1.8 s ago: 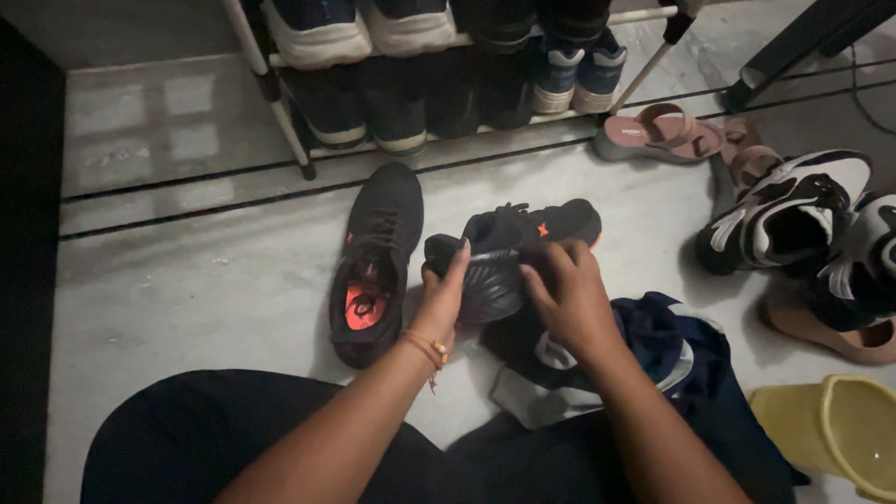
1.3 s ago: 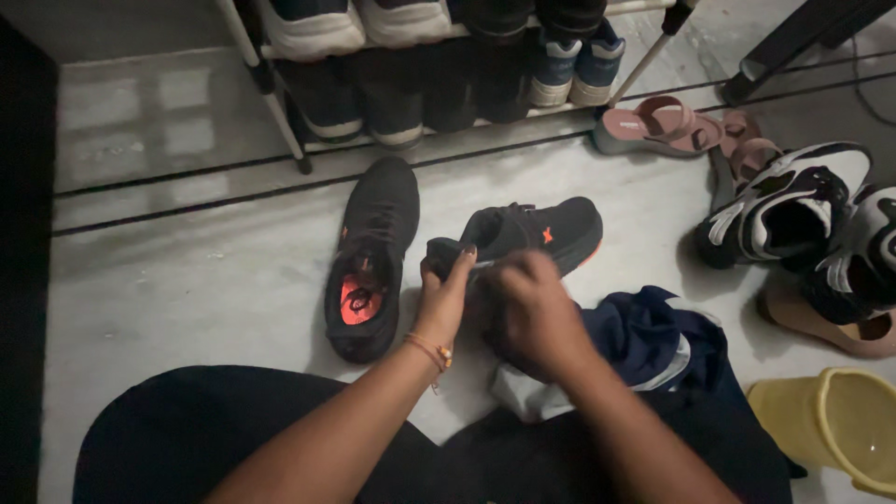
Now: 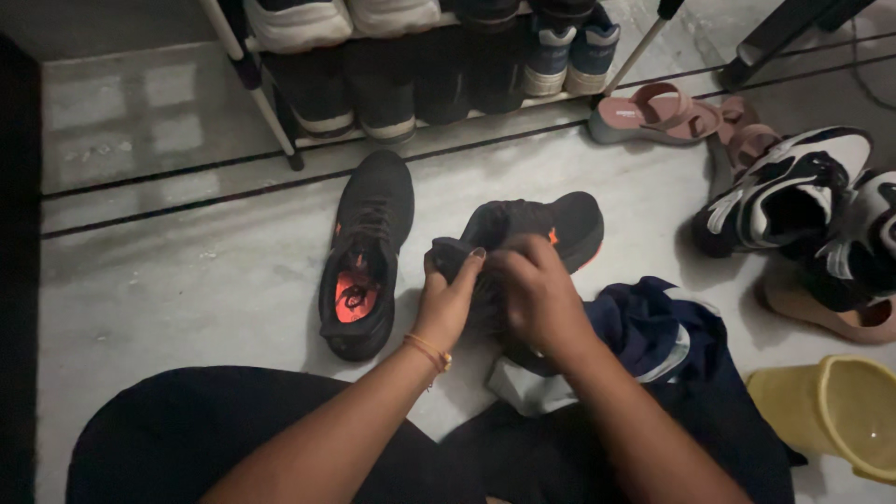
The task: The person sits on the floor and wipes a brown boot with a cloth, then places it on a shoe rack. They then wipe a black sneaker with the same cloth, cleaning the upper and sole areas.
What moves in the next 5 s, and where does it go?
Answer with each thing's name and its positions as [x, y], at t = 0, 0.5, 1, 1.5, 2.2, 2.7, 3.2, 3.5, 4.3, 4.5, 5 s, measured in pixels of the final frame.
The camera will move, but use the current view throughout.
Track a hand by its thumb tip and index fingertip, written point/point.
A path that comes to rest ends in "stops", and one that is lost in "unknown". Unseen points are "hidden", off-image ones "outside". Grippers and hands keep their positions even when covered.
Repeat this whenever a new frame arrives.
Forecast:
black sneaker with orange logo: [515, 241] [515, 241] [520, 248] [518, 244] [509, 254] [504, 247] [501, 242] [490, 238] stops
navy and white cloth: [616, 347] [620, 345] [618, 349] [616, 346] [604, 350] [601, 349] [599, 340] [594, 334] [598, 340] stops
left hand: [478, 255]/[464, 253] [478, 256]/[469, 256] [468, 248]/[461, 246] [462, 246]/[453, 248] [453, 241]/[444, 244] [472, 249]/[441, 244] [474, 253]/[438, 254] [471, 258]/[438, 257] [474, 262]/[417, 243] [477, 262]/[418, 245] [475, 256]/[411, 243]
right hand: [523, 279]/[501, 258] [517, 280]/[506, 257] [509, 309]/[485, 286] [507, 311]/[487, 293] [547, 269]/[529, 239] [563, 252]/[559, 233] [606, 227]/[616, 215] [572, 236]/[583, 219] [593, 215]/[595, 206] [577, 216]/[589, 203] [566, 257]/[564, 218]

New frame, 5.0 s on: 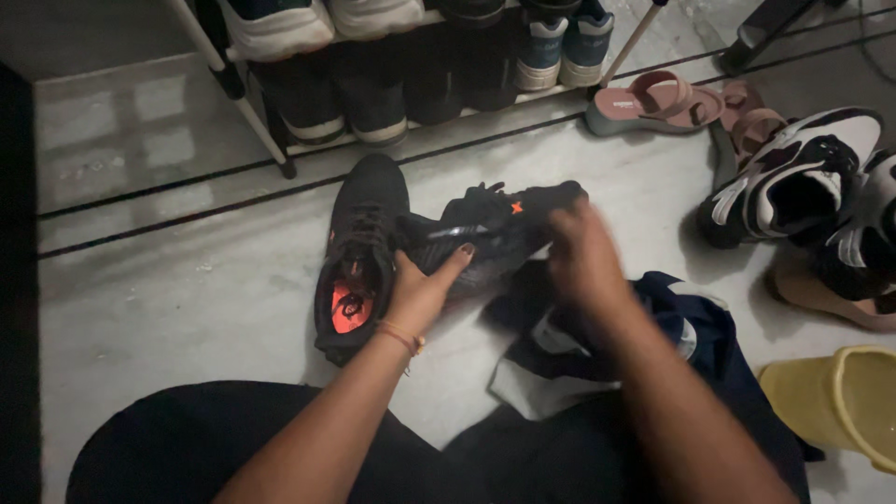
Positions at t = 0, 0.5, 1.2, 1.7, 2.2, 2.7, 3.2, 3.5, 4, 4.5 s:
left hand: [469, 254]/[405, 242] [464, 252]/[403, 245] [463, 248]/[404, 240] [463, 245]/[403, 243] [461, 254]/[406, 239] [458, 270]/[426, 207] [467, 228]/[445, 242] [466, 227]/[448, 249] [461, 228]/[449, 251] [465, 232]/[455, 254]
right hand: [561, 250]/[558, 211] [568, 244]/[555, 214] [506, 302]/[488, 271] [542, 257]/[522, 230] [569, 238]/[570, 201] [554, 250]/[544, 219] [508, 283]/[494, 254] [576, 236]/[583, 204] [521, 243]/[526, 221] [501, 249]/[496, 225]

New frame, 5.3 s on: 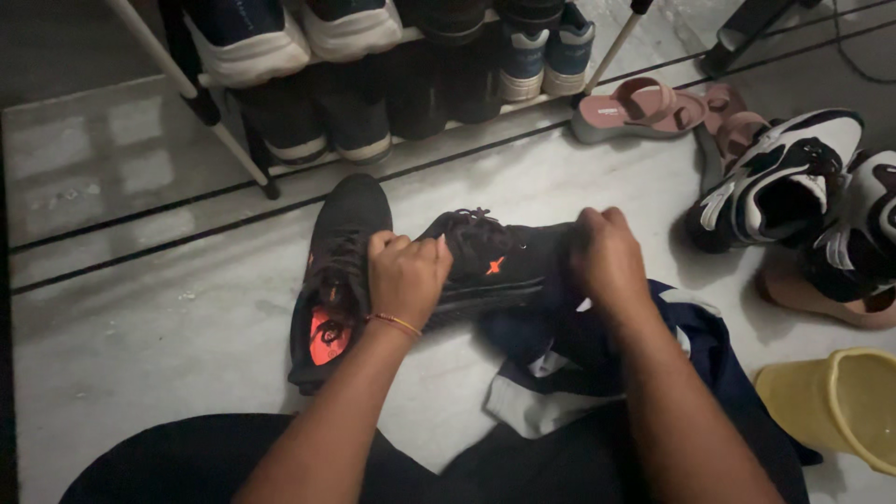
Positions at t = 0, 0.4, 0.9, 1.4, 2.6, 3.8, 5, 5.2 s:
black sneaker with orange logo: [482, 265] [480, 263] [478, 258] [489, 260] [480, 264] [472, 281] [491, 267] [488, 273]
navy and white cloth: [599, 353] [597, 351] [609, 339] [613, 338] [614, 348] [619, 356] [630, 378] [617, 367]
left hand: [445, 239]/[433, 261] [445, 239]/[429, 262] [471, 254]/[437, 250] [494, 282]/[482, 219] [477, 268]/[486, 236] [412, 299]/[395, 281] [448, 290]/[420, 310] [444, 286]/[440, 293]
right hand: [570, 243]/[571, 229] [600, 252]/[598, 240] [712, 203]/[728, 190] [509, 249]/[518, 215] [539, 291]/[535, 252] [618, 289]/[628, 273] [550, 278]/[541, 253] [507, 283]/[508, 259]

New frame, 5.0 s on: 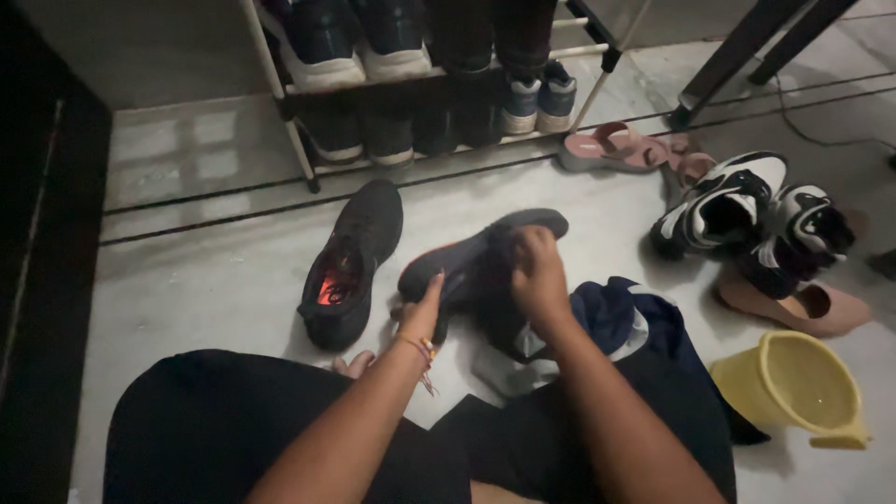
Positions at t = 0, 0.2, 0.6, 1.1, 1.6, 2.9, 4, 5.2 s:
navy and white cloth: [582, 336] [574, 331] [564, 324] [560, 315] [564, 313] [570, 309] [569, 318] [578, 320]
left hand: [441, 276]/[416, 299] [438, 264]/[434, 279] [424, 245]/[434, 271] [431, 249]/[427, 270] [432, 252]/[435, 262] [434, 245]/[449, 244] [440, 242]/[417, 259] [449, 243]/[400, 241]
right hand: [522, 256]/[515, 234] [488, 261]/[490, 242] [472, 267]/[487, 239] [451, 287]/[443, 264] [462, 280]/[451, 257] [461, 280]/[452, 256] [470, 281]/[467, 260] [502, 256]/[503, 236]

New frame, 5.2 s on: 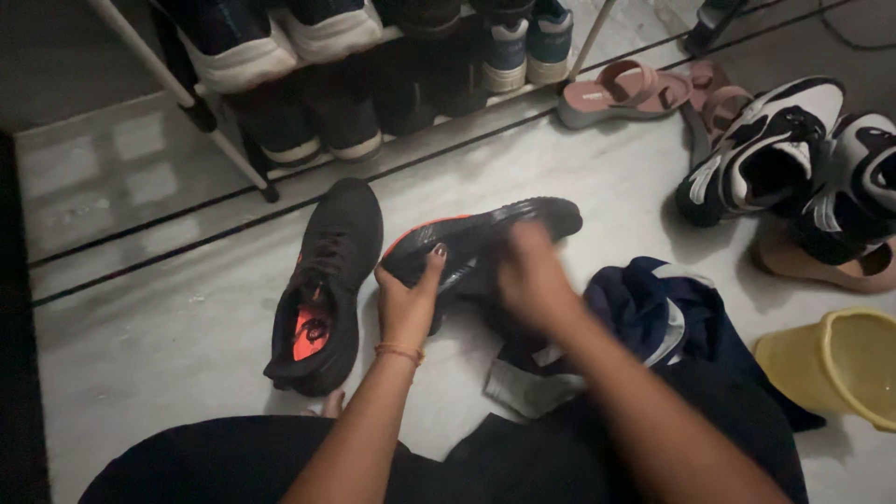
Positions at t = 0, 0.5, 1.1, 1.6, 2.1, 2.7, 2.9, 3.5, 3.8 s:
left hand: [443, 253]/[386, 253] [423, 245]/[394, 252] [425, 251]/[394, 255] [428, 249]/[392, 254] [429, 251]/[389, 255] [429, 248]/[396, 254] [431, 251]/[391, 254] [422, 247]/[406, 268] [402, 246]/[427, 273]
right hand: [509, 261]/[507, 238] [495, 273]/[490, 246] [528, 234]/[523, 207] [564, 204]/[564, 191] [575, 206]/[577, 198] [553, 235]/[549, 203] [578, 217]/[576, 197] [502, 258]/[498, 225] [569, 219]/[571, 206]

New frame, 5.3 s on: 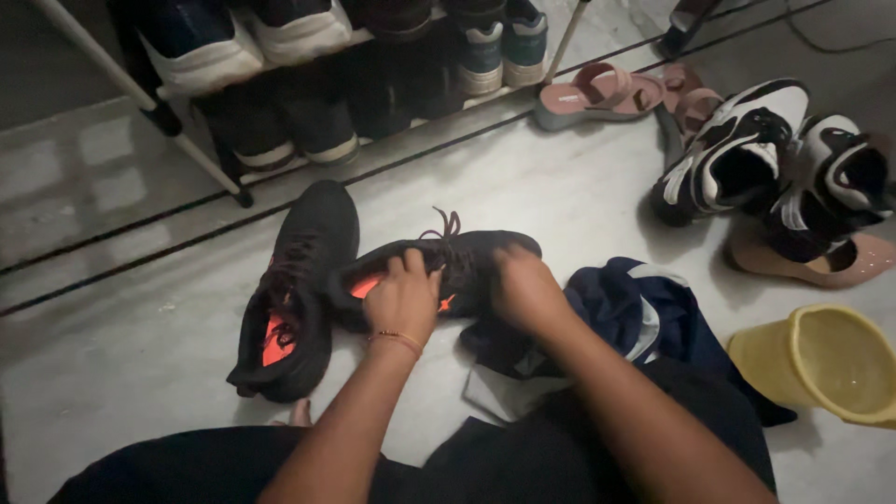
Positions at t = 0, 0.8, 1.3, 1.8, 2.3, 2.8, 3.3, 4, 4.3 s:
black sneaker with orange logo: [440, 276] [432, 280] [427, 277] [445, 272] [451, 264] [459, 264] [454, 270] [448, 265] [451, 280]
left hand: [440, 270]/[412, 265] [443, 268]/[417, 273] [419, 267]/[411, 268] [439, 276]/[426, 257] [448, 282]/[432, 251] [455, 284]/[439, 246] [440, 279]/[425, 246] [428, 257]/[408, 246] [439, 262]/[422, 248]
right hand: [502, 283]/[497, 261] [516, 270]/[508, 236] [505, 274]/[495, 234] [471, 285]/[462, 259] [477, 270]/[459, 250] [477, 268]/[452, 244] [507, 256]/[492, 229] [461, 284]/[453, 253] [467, 280]/[449, 252]

